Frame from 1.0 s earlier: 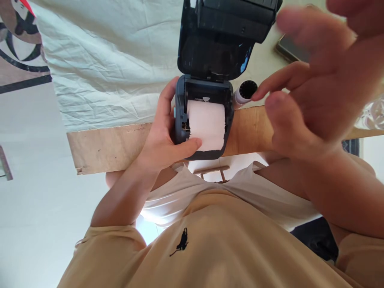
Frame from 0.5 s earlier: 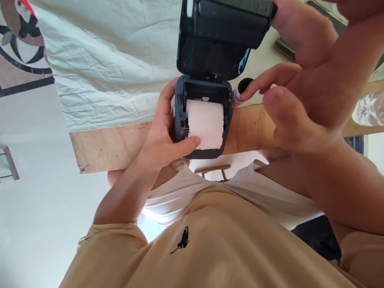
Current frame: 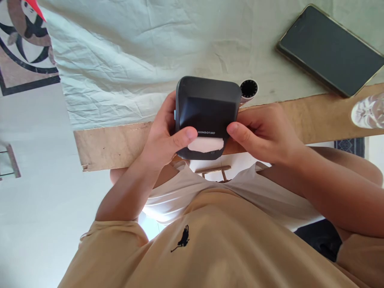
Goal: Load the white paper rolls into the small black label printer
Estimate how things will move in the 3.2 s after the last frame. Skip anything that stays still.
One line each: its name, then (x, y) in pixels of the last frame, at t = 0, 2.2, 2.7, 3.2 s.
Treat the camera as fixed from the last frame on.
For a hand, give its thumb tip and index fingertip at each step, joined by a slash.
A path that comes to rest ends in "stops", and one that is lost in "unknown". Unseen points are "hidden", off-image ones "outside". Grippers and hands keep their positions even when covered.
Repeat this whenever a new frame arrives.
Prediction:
thick white paper roll: (206, 145) (203, 121) (247, 90) (297, 55)
left hand: (198, 123)/(193, 93) (185, 109)/(200, 105) (185, 103)/(196, 108) (189, 99)/(199, 106)
right hand: (223, 125)/(252, 142) (214, 113)/(216, 112) unknown

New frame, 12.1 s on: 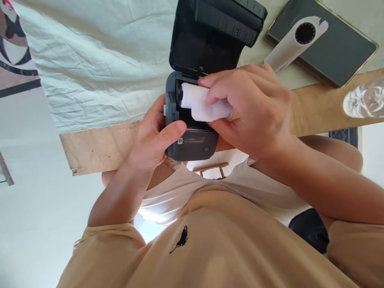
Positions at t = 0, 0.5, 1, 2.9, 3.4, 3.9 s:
thick white paper roll: (204, 100) (192, 117) (197, 139) (189, 139) (194, 127) (199, 117)
left hand: (182, 119)/(188, 101) (189, 134)/(172, 76) (191, 137)/(176, 79) unknown
right hand: (214, 103)/(208, 101) (206, 132)/(209, 120) (224, 112)/(218, 66) (198, 146)/(190, 81) (227, 95)/(226, 73) (212, 115)/(208, 101)

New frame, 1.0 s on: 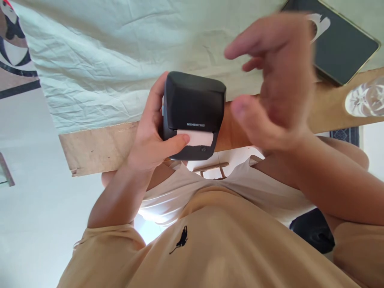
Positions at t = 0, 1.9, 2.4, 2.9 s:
thick white paper roll: (197, 138) (189, 139) (194, 127) (199, 116)
right hand: (224, 111)/(218, 64) (198, 146)/(190, 79) (228, 93)/(226, 71) (212, 114)/(209, 100)

